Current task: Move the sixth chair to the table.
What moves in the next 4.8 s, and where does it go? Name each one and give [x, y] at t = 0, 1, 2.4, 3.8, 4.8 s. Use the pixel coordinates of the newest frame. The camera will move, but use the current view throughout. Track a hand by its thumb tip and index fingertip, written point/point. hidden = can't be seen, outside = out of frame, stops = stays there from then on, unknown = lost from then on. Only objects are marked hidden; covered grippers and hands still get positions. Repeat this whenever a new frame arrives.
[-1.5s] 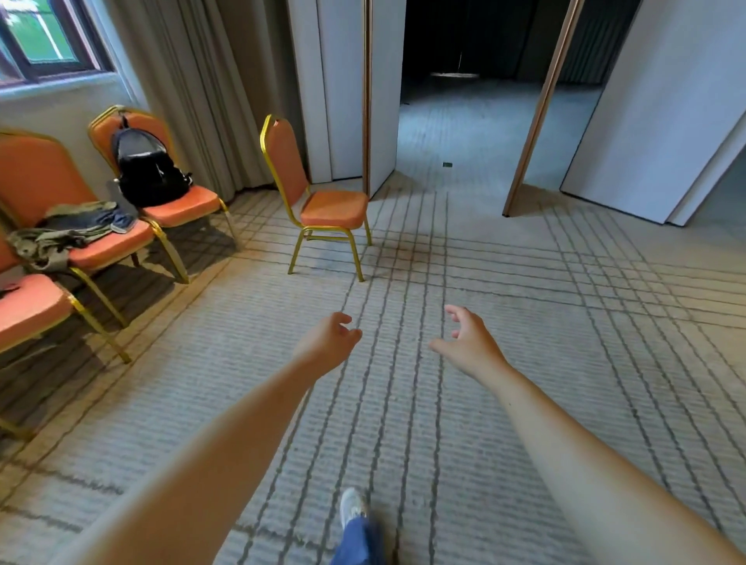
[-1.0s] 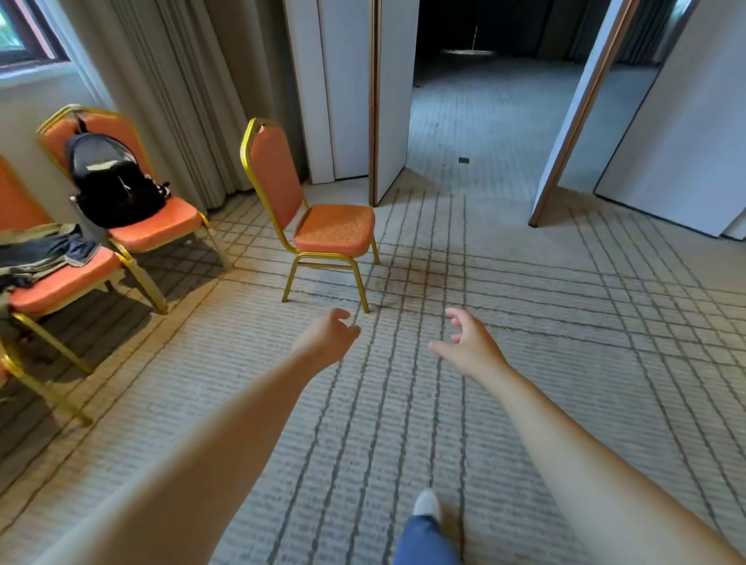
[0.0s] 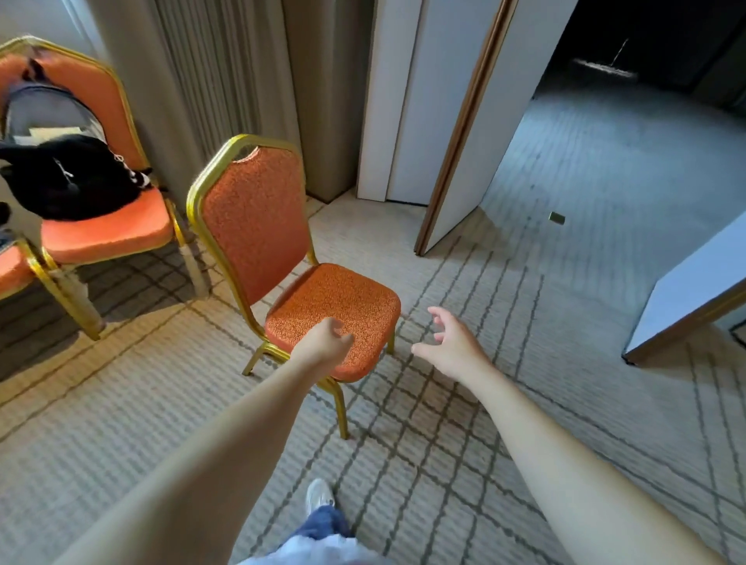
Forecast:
orange banquet chair with gold frame: [311, 306] [311, 306] [311, 306] [320, 314] [327, 239]
left hand: [352, 333]/[340, 322] [362, 258]/[346, 267] [369, 318]/[375, 330] [366, 327]/[377, 340] [385, 265]/[396, 275]
right hand: [410, 345]/[427, 307] [388, 233]/[369, 219] [311, 277]/[293, 287] [296, 297]/[294, 296] [285, 211]/[281, 229]

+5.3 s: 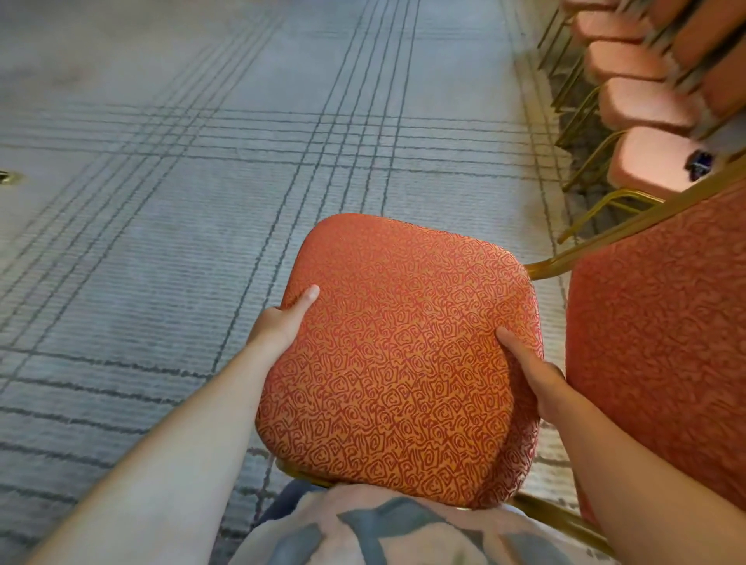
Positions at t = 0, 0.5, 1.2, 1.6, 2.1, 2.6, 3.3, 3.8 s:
orange banquet chair with gold frame: [422, 355] [422, 319] [407, 158] [427, 96] [411, 61] [400, 3] outside outside
left hand: [316, 286]/[301, 322] [332, 250]/[317, 291] [333, 103]/[324, 145] [366, 52]/[354, 95] [360, 22]/[353, 62] outside/[348, 5] outside outside
right hand: [494, 332]/[493, 355] [486, 295]/[489, 321] [455, 126]/[461, 164] [466, 63]/[470, 99] [442, 39]/[449, 70] outside/[434, 11] outside outside

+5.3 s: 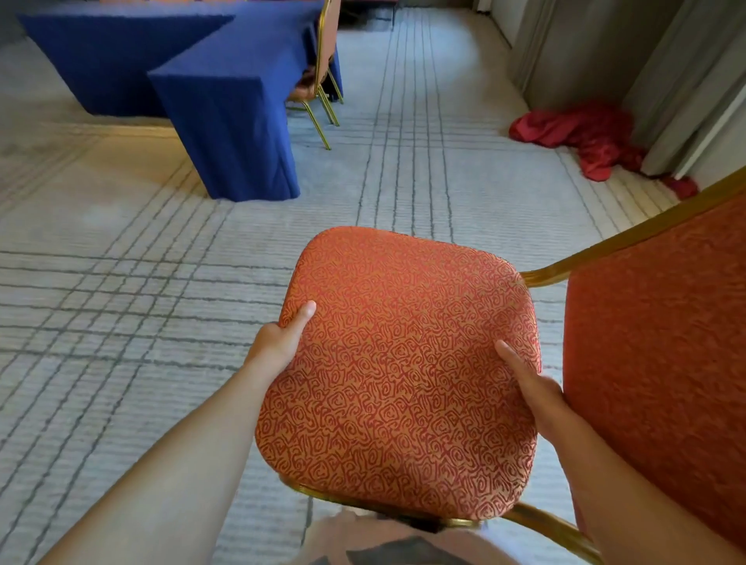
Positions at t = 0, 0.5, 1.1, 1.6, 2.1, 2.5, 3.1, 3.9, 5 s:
orange banquet chair with gold frame: [425, 370] [404, 230] [364, 139] [367, 103] [361, 84] [350, 61] [352, 67] [352, 118] [356, 122]
left hand: [311, 299]/[301, 331] [325, 166]/[316, 202] [303, 86]/[300, 116] [316, 60]/[313, 84] [318, 45]/[316, 69] [312, 21]/[308, 42] [318, 39]/[314, 50] [321, 96]/[318, 109] [327, 77]/[327, 88]
right hand: [493, 344]/[497, 368] [446, 191]/[454, 222] [391, 106]/[402, 137] [389, 67]/[401, 95] [381, 56]/[388, 77] [369, 38]/[375, 55] [367, 53]/[371, 60] [366, 103]/[369, 108] [356, 81]/[360, 84]

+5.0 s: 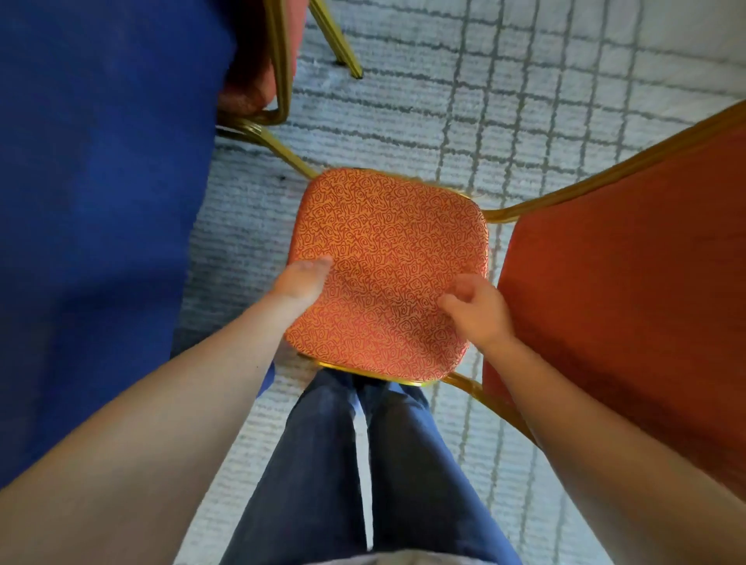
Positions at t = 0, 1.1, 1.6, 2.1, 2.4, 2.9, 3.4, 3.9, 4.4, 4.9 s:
orange banquet chair with gold frame: [406, 280] [406, 280] [406, 280] [406, 280] [406, 280] [406, 280] [413, 275] [416, 278] [378, 292] [308, 274]
left hand: [326, 253]/[325, 278] [448, 484]/[403, 419] [557, 404]/[496, 383] [556, 369]/[576, 402] [532, 339]/[561, 371] [521, 390]/[492, 412] [533, 379]/[503, 420] [525, 385]/[532, 419] [476, 423]/[485, 465] [361, 393]/[385, 433]
right hand: [440, 300]/[451, 285] [664, 504]/[676, 377] outside [715, 241]/[657, 149] [649, 230]/[595, 164] [584, 227]/[553, 203] [570, 223]/[547, 190] [571, 215]/[589, 204] [529, 236]/[552, 232] [413, 203]/[441, 205]

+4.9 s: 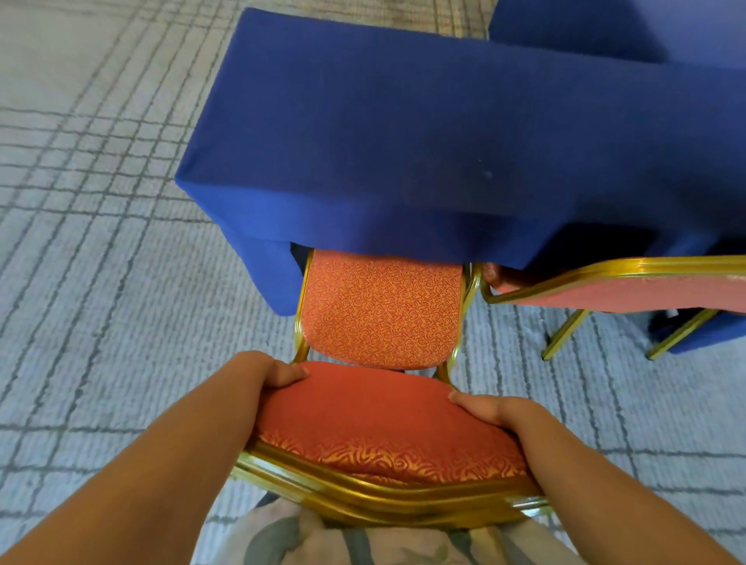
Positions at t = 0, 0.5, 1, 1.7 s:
orange banquet chair with gold frame: [380, 326] [396, 268] [404, 261] [410, 242]
left hand: [311, 368]/[275, 394] [342, 267]/[313, 293] [356, 241]/[323, 254] [404, 195]/[386, 207]
right hand: [447, 389]/[451, 417] [459, 278]/[467, 304] [459, 251]/[472, 267] [487, 208]/[495, 222]

